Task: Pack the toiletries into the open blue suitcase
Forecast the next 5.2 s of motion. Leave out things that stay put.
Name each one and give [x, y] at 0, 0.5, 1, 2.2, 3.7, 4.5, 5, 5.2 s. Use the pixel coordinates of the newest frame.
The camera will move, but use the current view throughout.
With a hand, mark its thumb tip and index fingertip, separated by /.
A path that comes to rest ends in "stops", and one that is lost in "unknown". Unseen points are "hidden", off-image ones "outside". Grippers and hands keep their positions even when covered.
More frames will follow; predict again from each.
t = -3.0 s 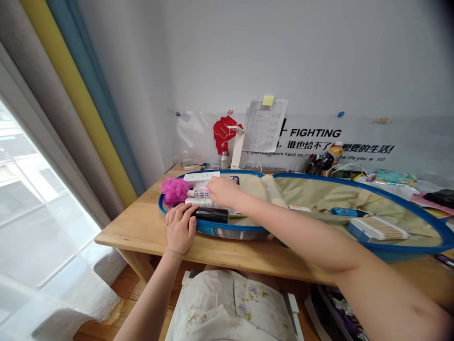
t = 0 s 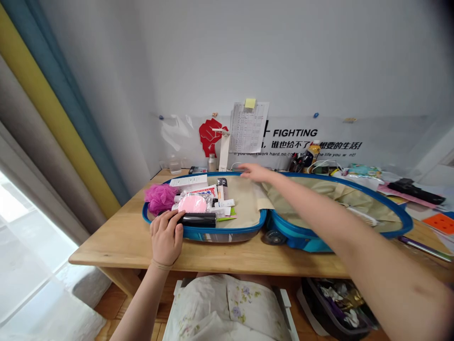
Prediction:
small blue bottle: hidden hidden hidden hidden [307, 189] [324, 180] [344, 179] [340, 165]
right hand: [241, 177]/[236, 170] [299, 199]/[299, 199] [293, 207]/[293, 208] [228, 187]/[233, 190] [309, 195]/[307, 189] [327, 184]/[321, 176] [353, 174]/[343, 173] [350, 166]/[339, 159]

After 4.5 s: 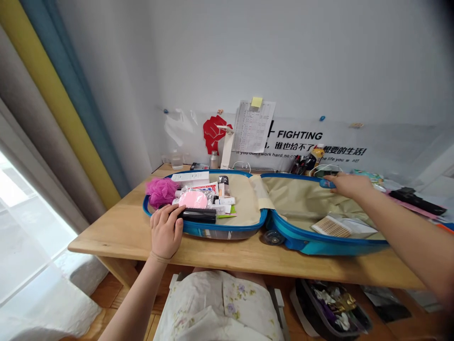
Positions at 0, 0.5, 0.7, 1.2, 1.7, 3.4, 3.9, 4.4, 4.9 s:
small blue bottle: [327, 184] [347, 184] [344, 170] [240, 187] [221, 197] [226, 204] stops
pack of cotton swabs: [332, 227] [332, 227] [332, 227] [332, 227] [332, 227] [332, 227] [325, 225] [259, 175] [226, 187]
right hand: [329, 188]/[323, 180] [356, 179]/[346, 178] [354, 171]/[344, 164] [243, 194]/[237, 182] [221, 203]/[217, 193] [325, 201]/[321, 198] [332, 217]/[327, 210] [268, 170]/[262, 163] [231, 190]/[229, 189]

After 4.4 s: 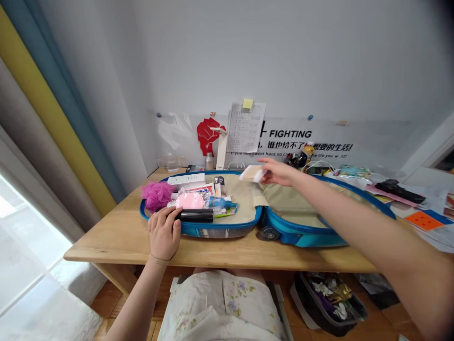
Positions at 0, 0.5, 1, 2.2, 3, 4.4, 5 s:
pack of cotton swabs: [253, 174] [221, 187] [222, 189] stops
white and blue box: [346, 218] [346, 218] [346, 218] [327, 204] [208, 184] [207, 186] [208, 190]
left hand: [176, 219]/[181, 208] [177, 219]/[181, 208] [177, 219]/[181, 208] [177, 219]/[181, 207] [176, 219]/[181, 207] [177, 219]/[181, 207] [190, 219]/[194, 207]
right hand: [260, 169]/[255, 162] [226, 190]/[224, 188] [232, 180]/[229, 179] [335, 201]/[322, 191] [213, 191]/[212, 175] [200, 197]/[192, 186] [311, 219]/[302, 211]

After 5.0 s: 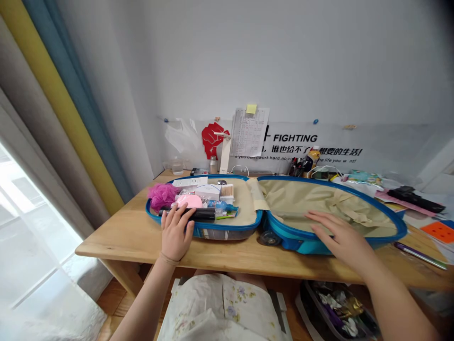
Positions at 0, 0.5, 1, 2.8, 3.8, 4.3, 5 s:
blue suitcase: [269, 212] [268, 212] [245, 212] [206, 209] [209, 212] stops
white and blue box: [209, 192] [209, 192] [209, 192] [161, 183] [289, 223] [294, 223] [301, 225]
left hand: [191, 220]/[195, 208] [220, 225]/[223, 226] [187, 226]/[191, 227] [170, 181]/[157, 175] [275, 234]/[271, 215] [276, 227]/[266, 211] [226, 182]/[226, 181]
right hand: [311, 225]/[303, 216] [327, 241]/[333, 239] [294, 240]/[301, 241] [314, 225]/[298, 218] stops

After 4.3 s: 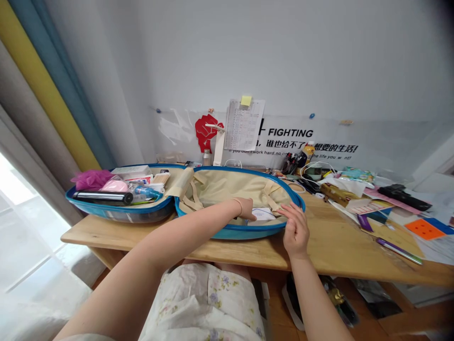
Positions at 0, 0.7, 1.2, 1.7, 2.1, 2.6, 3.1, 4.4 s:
pack of cotton swabs: [160, 179] [160, 179] [160, 179] [166, 168] [249, 206] [272, 212] [265, 212] [265, 212]
long white box: [131, 170] [131, 170] [131, 170] [131, 170] [131, 170] [131, 170] [131, 170] [151, 150]
left hand: [256, 220]/[250, 205] [211, 174]/[212, 174] [153, 177]/[147, 174] [173, 172]/[160, 163] [247, 215]/[247, 195] [268, 223]/[268, 204] [262, 198]/[260, 185] [157, 157]/[159, 144]

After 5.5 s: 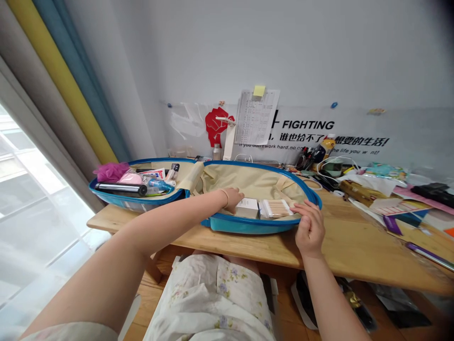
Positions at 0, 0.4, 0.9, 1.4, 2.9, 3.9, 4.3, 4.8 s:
small blue bottle: [160, 186] [160, 186] [160, 186] [160, 186] [160, 186] [165, 185] [168, 165] [262, 185]
black cylindrical tube: [121, 189] [121, 189] [121, 189] [125, 184] [240, 214] stops
left hand: [233, 216]/[243, 200] [233, 218]/[242, 197] [148, 178]/[160, 172] [136, 191]/[140, 180] [235, 218]/[241, 208] [161, 192]/[166, 184] [170, 169]/[169, 164] [258, 188]/[254, 181]

